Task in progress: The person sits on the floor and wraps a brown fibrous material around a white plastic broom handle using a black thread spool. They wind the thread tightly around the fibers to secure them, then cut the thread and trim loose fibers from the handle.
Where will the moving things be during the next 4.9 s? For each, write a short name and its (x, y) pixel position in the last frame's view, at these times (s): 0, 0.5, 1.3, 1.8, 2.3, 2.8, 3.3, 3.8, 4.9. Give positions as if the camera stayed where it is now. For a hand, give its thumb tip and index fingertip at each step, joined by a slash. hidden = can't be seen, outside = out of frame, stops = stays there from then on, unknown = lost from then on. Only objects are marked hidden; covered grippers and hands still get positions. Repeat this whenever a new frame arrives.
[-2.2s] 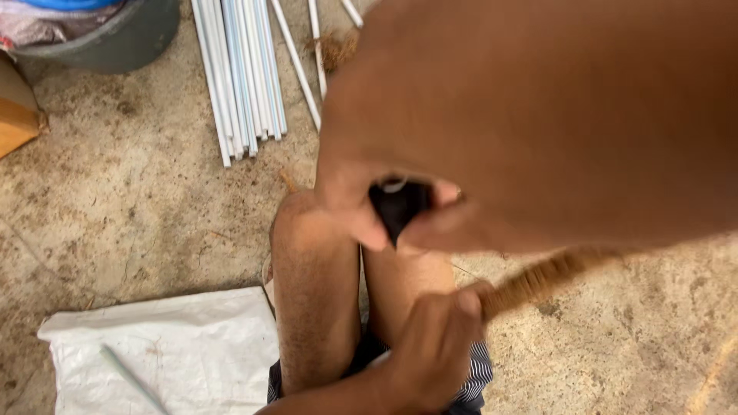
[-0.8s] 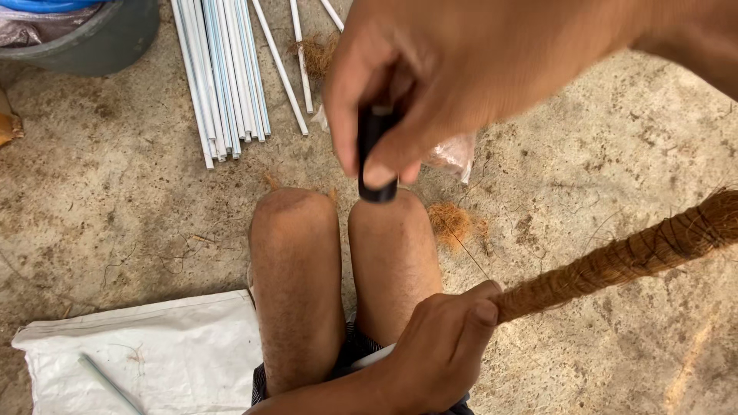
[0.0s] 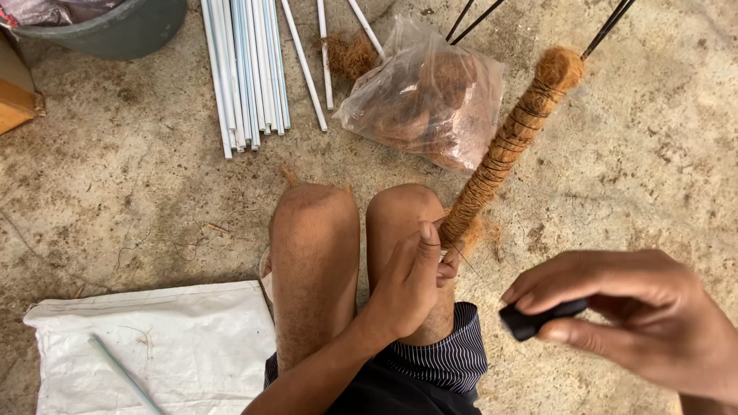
white plastic handle wrapped in brown fiber: (475, 194) (484, 207) (522, 236) (517, 229) (505, 221) (500, 213) (456, 182) (463, 149) (454, 158)
black thread spool: (540, 316) (523, 246) (469, 223) (462, 230) (453, 230) (454, 235) (419, 214) (420, 211) (432, 221)
left hand: (426, 228)/(448, 269) (426, 238)/(474, 250) (436, 243)/(479, 295) (430, 238)/(480, 288) (435, 231)/(473, 283) (431, 222)/(472, 271) (399, 208)/(444, 242) (398, 204)/(439, 233) (406, 200)/(436, 239)
right hand: (554, 330)/(536, 316) (537, 257)/(528, 245) (475, 232)/(460, 213) (473, 238)/(449, 222) (459, 231)/(440, 228) (458, 212)/(435, 224) (532, 163)/(522, 144) (418, 257)/(422, 188) (423, 249)/(423, 193)

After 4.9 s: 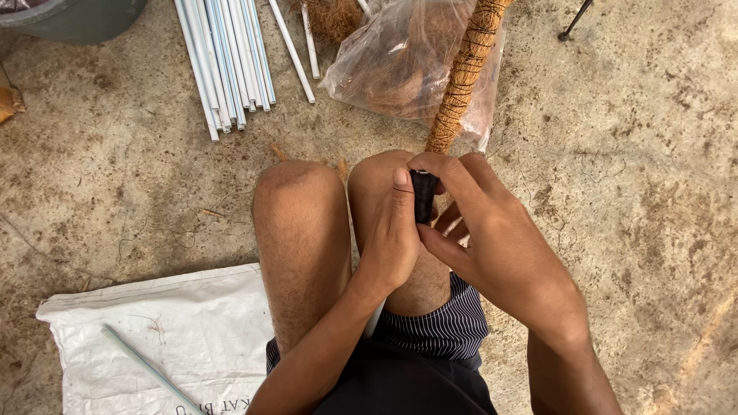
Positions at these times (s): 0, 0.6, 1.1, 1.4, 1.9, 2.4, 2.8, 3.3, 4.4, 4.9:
white plastic handle wrapped in brown fiber: (446, 124) (430, 138) (449, 142) (462, 146) (430, 140) (443, 143) (423, 146) (422, 157) (358, 167) (316, 149)
black thread spool: (423, 196) (445, 223) (480, 246) (500, 241) (484, 232) (508, 236) (477, 261) (345, 312) (430, 185) (461, 292)
left hand: (395, 175)/(431, 214) (401, 176)/(433, 194) (418, 184)/(443, 207) (432, 189)/(449, 209) (410, 184)/(430, 185) (421, 192)/(438, 201) (418, 187)/(414, 190) (421, 212)/(418, 208) (365, 238)/(387, 241) (335, 201)/(358, 204)
right hand: (413, 227)/(411, 166) (432, 227)/(440, 180) (454, 223)/(471, 217) (474, 228)/(494, 218) (460, 215)/(478, 210) (483, 225)/(500, 216) (451, 246)/(468, 239) (341, 278)/(339, 273) (417, 216)/(385, 198) (440, 327)/(425, 325)

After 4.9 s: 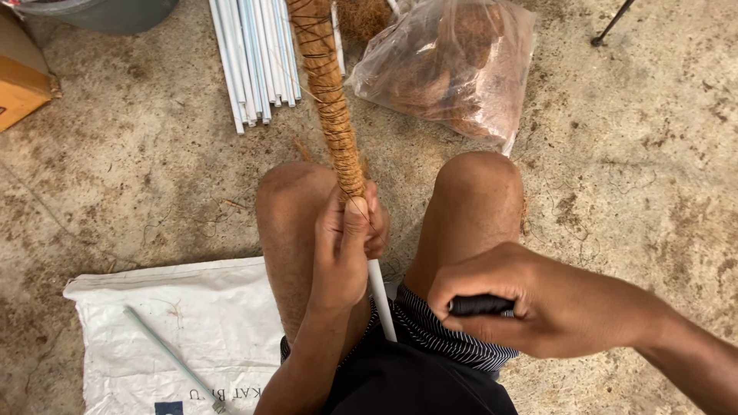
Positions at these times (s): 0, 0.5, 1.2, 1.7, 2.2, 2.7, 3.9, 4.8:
white plastic handle wrapped in brown fiber: (341, 150) (351, 163) (382, 157) (387, 142) (369, 111) (371, 166) (343, 144) (348, 103)
black thread spool: (480, 305) (548, 279) (594, 213) (566, 176) (483, 137) (424, 182) (469, 171) (500, 197)
left hand: (357, 204)/(379, 206) (368, 210)/(385, 210) (398, 203)/(408, 208) (392, 189)/(405, 200) (382, 128)/(386, 134) (377, 186)/(371, 184) (349, 156)/(357, 164) (349, 144)/(361, 134)
right hand: (456, 339)/(440, 335) (518, 310)/(504, 303) (561, 214)/(551, 223) (534, 183)/(530, 186) (462, 153)/(462, 153) (417, 182)/(413, 173) (455, 173)/(448, 176) (492, 207)/(497, 196)

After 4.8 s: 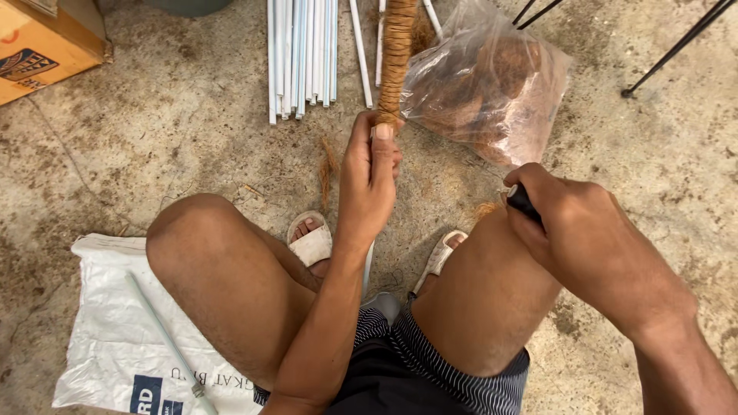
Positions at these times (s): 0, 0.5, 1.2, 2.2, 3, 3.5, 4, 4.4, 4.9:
white plastic handle wrapped in brown fiber: (391, 92) (377, 97) (583, 176) (280, 115) (269, 113) (305, 157) (318, 150) (346, 158) (344, 142)
black thread spool: (522, 202) (424, 306) (412, 242) (559, 156) (599, 249) (677, 82) (644, 111) (661, 94) (665, 152)
left hand: (386, 130)/(397, 124) (385, 135)/(391, 137) (473, 239)/(480, 213) (315, 152)/(349, 140) (299, 150)/(329, 137) (332, 199)/(368, 202) (343, 190)/(380, 191) (362, 199)/(395, 214) (396, 191)/(392, 174)
right hand: (513, 210)/(519, 201) (414, 297)/(413, 303) (422, 277)/(447, 269) (532, 182)/(533, 196) (558, 261)/(556, 274) (639, 97)/(664, 130) (614, 106)/(625, 139) (655, 81)/(653, 120) (648, 161)/(644, 186)

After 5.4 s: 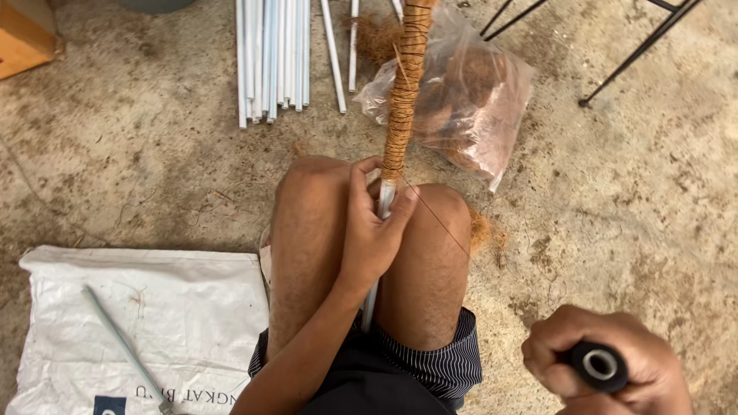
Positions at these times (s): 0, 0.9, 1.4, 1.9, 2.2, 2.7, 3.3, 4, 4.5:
white plastic handle wrapped in brown fiber: (395, 144) (400, 162) (412, 167) stops
black thread spool: (597, 367) (607, 211) (493, 105) (408, 114) (398, 136) (390, 163) (396, 156) (385, 167) (376, 265)
left hand: (411, 190)/(393, 169) (420, 232)/(403, 229) (387, 234)/(382, 244) (353, 196)/(369, 162) (366, 195)/(365, 151) (365, 185)/(354, 140) (369, 190)/(362, 146) (385, 189)/(368, 142) (367, 286)/(355, 240)
right hand: (563, 374)/(544, 366) (574, 221)/(552, 200) (486, 91)/(464, 95) (419, 112)/(407, 106) (402, 126)/(387, 135) (393, 163)/(386, 151) (400, 162)/(392, 144) (399, 166)/(377, 159) (505, 134)/(490, 151)

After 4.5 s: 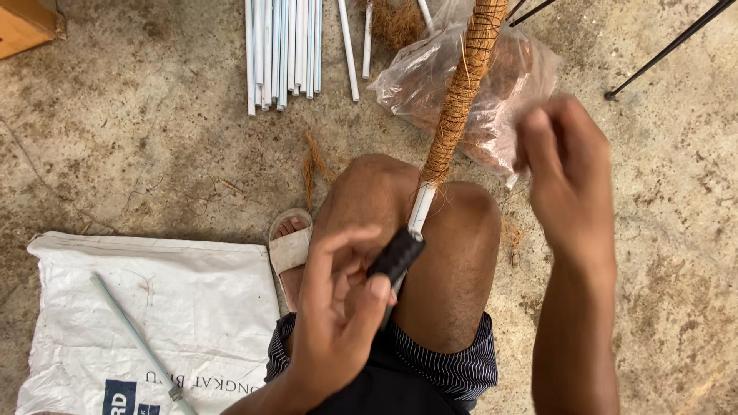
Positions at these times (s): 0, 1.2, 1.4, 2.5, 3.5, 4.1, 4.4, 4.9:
white plastic handle wrapped in brown fiber: (442, 150) (442, 150) (442, 150) (434, 126) (430, 136) (428, 108) (424, 84) (386, 110)
black thread spool: (394, 258) (326, 409) (334, 368) (567, 265) outside (298, 248) (444, 177) (580, 137)
left hand: (385, 280)/(372, 231) (423, 179)/(419, 167) (415, 169)/(410, 159) (433, 165)/(438, 157) (411, 180)/(443, 190) (420, 156)/(427, 151) (423, 187)/(419, 200) (378, 141)/(398, 136)
right hand: (535, 119)/(515, 137) (269, 368)/(321, 364) (245, 353)/(290, 364) (554, 268)/(564, 264) outside (277, 270)/(292, 251) (382, 200)/(392, 205) (531, 145)/(516, 145)

